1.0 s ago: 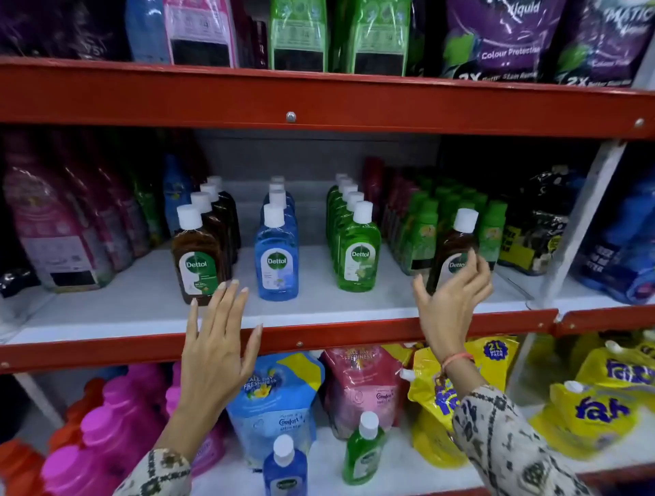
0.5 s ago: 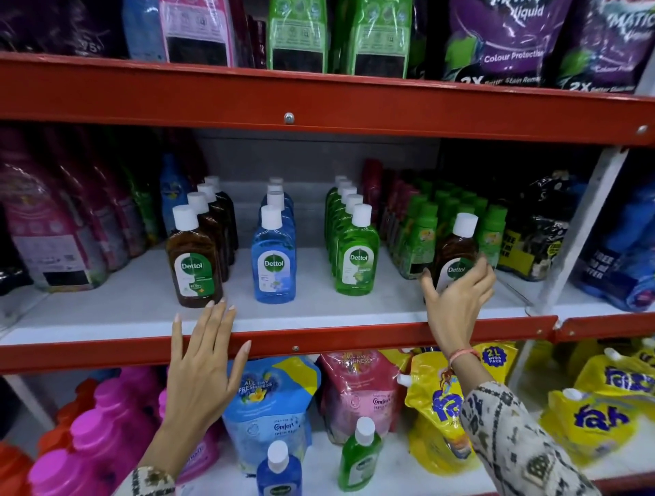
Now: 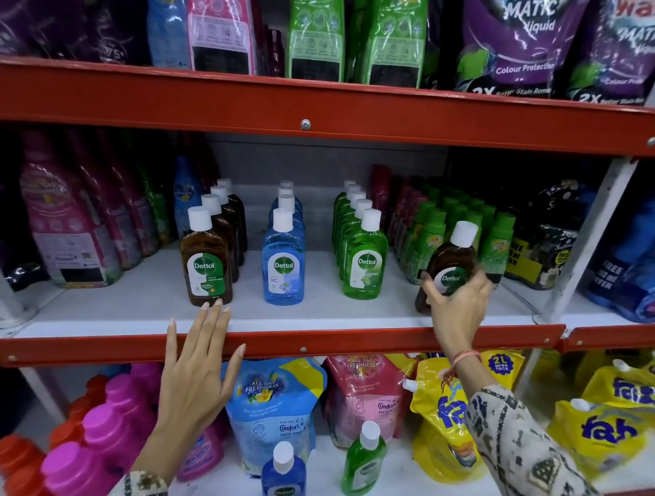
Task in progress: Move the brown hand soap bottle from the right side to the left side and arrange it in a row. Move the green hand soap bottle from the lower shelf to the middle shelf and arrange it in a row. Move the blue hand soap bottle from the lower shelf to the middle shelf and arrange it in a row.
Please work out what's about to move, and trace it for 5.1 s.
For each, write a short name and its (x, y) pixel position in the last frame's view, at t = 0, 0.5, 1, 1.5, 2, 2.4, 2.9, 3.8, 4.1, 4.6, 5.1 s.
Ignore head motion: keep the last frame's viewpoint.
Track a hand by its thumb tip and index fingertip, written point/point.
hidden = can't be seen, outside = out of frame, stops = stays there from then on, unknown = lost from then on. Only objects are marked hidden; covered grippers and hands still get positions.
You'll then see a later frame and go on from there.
brown Dettol bottle: (448, 271) (269, 271) (204, 280) stops
green Dettol bottle: (364, 460) (364, 460) (364, 460) (364, 460) (364, 460) (373, 448) (378, 417) (370, 276) (369, 275) (364, 274) (364, 274)
left hand: (239, 347)/(224, 310) (189, 343)/(164, 308) (188, 346)/(165, 310) (193, 346)/(167, 309) (193, 345)/(169, 312) (194, 343)/(167, 310) (193, 343)/(168, 310) (195, 346)/(172, 312) (196, 344)/(172, 309) (193, 341)/(168, 308) (193, 340)/(167, 307)
right hand: (425, 275)/(474, 269) (240, 281)/(290, 259) (176, 287)/(231, 260) (189, 301)/(233, 261) (334, 411)/(371, 392) (337, 457)/(386, 447) (341, 419)/(390, 409) (340, 256)/(390, 255) (340, 266)/(390, 254) (288, 401)/(329, 372) (252, 486)/(299, 464)

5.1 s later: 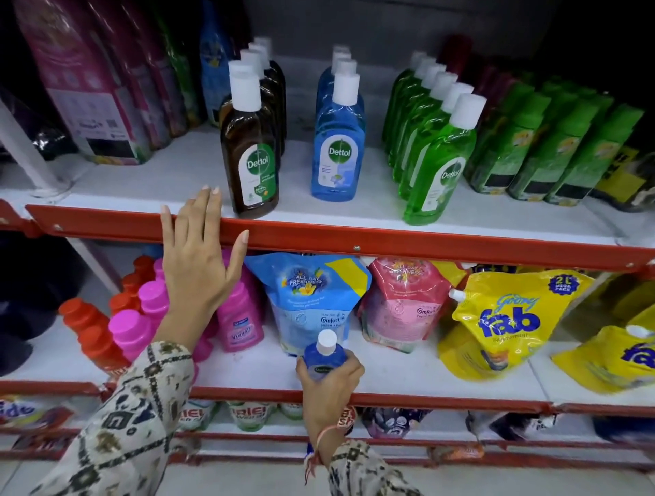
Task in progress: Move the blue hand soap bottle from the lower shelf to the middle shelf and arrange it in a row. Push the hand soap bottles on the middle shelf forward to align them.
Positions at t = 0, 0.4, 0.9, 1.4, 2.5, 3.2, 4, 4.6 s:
blue Dettol bottle: (324, 360) (326, 349) (343, 221) (353, 160) (351, 164) (351, 164) (351, 164) (339, 165)
left hand: (241, 226)/(210, 188) (240, 227)/(210, 188) (241, 230)/(215, 193) (243, 232)/(218, 195) (208, 166)/(231, 168) (173, 143)/(219, 156) (289, 152)/(317, 164) (285, 134)/(312, 165)
right hand: (295, 363)/(337, 351) (297, 360)/(338, 335) (311, 240)/(368, 188) (324, 150)/(378, 130) (262, 130)/(255, 167) (272, 138)/(278, 185) (394, 161)/(367, 184) (379, 152)/(361, 199)

